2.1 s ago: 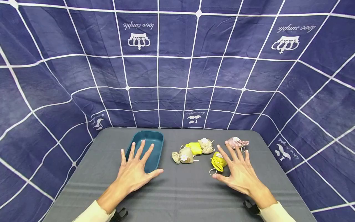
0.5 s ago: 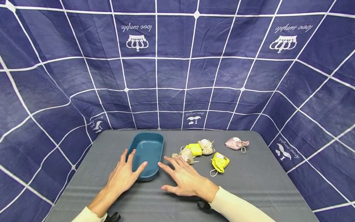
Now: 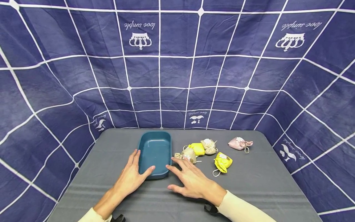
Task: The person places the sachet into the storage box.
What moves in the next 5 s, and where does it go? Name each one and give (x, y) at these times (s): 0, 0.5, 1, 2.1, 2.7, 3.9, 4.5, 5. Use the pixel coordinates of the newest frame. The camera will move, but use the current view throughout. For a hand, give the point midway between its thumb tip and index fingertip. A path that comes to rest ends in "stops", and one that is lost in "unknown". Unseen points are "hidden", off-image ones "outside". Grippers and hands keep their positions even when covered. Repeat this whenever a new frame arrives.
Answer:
teal plastic storage box: (155, 154) (162, 156) (167, 159) stops
beige drawstring sachet: (189, 155) (189, 155) (189, 155) (192, 162) (191, 161) (192, 150) (180, 140) (171, 138)
left hand: (143, 160) (148, 165) (154, 169) stops
right hand: (164, 179) (172, 182) (178, 183) (190, 167) (191, 163) (190, 153) (177, 142) (167, 140)

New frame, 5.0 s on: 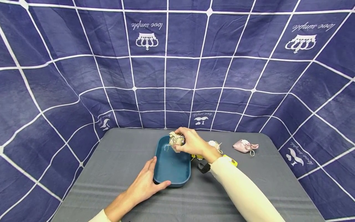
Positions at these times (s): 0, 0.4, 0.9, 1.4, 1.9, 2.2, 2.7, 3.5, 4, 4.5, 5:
beige drawstring sachet: (177, 140) (171, 143) (167, 147) stops
yellow drawstring sachet: (231, 162) (231, 162) (231, 162) (231, 162) (231, 162) (231, 162) (231, 162) (229, 165) (227, 164) (226, 164) (221, 161)
right hand: (172, 141) (166, 143) (164, 142) (172, 143) (187, 145) (200, 148) (217, 161) (223, 172) (221, 167) (221, 169) (218, 165)

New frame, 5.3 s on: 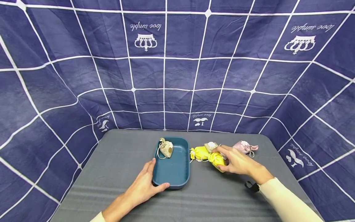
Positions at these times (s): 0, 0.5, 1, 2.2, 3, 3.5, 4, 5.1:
yellow drawstring sachet: (217, 160) (207, 152) (194, 143) (179, 144) (177, 148) stops
right hand: (214, 162) (203, 153) (189, 144) (174, 143) (176, 141) (185, 145) (191, 152) (195, 158)

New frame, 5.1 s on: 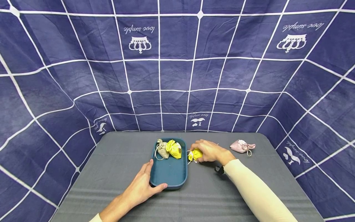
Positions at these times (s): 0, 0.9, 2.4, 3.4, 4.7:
yellow drawstring sachet: (196, 155) (199, 153) (177, 151) (163, 157) (159, 163)
right hand: (192, 159) (192, 152) (168, 150) (154, 156) (165, 151)

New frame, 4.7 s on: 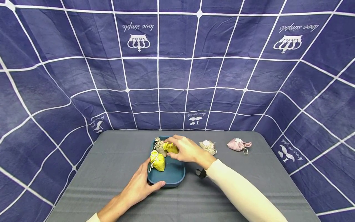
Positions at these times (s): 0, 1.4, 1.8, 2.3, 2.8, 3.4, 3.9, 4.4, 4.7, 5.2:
beige drawstring sachet: (207, 147) (207, 147) (206, 147) (205, 151) (203, 152) (204, 151) (203, 151) (198, 150) (192, 149) (181, 151)
right hand: (164, 149) (200, 145) (202, 149) (202, 154) (203, 154) (200, 151) (198, 151) (193, 150) (186, 149) (175, 150)

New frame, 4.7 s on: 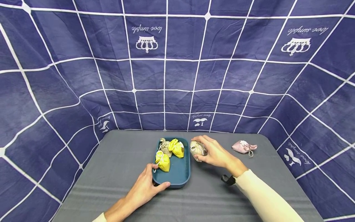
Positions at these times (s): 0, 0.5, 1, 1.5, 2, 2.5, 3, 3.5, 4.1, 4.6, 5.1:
beige drawstring sachet: (198, 150) (187, 151) (181, 153) (179, 154) (179, 155) (178, 161) stops
right hand: (192, 150) (181, 151) (175, 153) (173, 155) (173, 155) (172, 156) (176, 154) (188, 152) (207, 148) (222, 146) (234, 143)

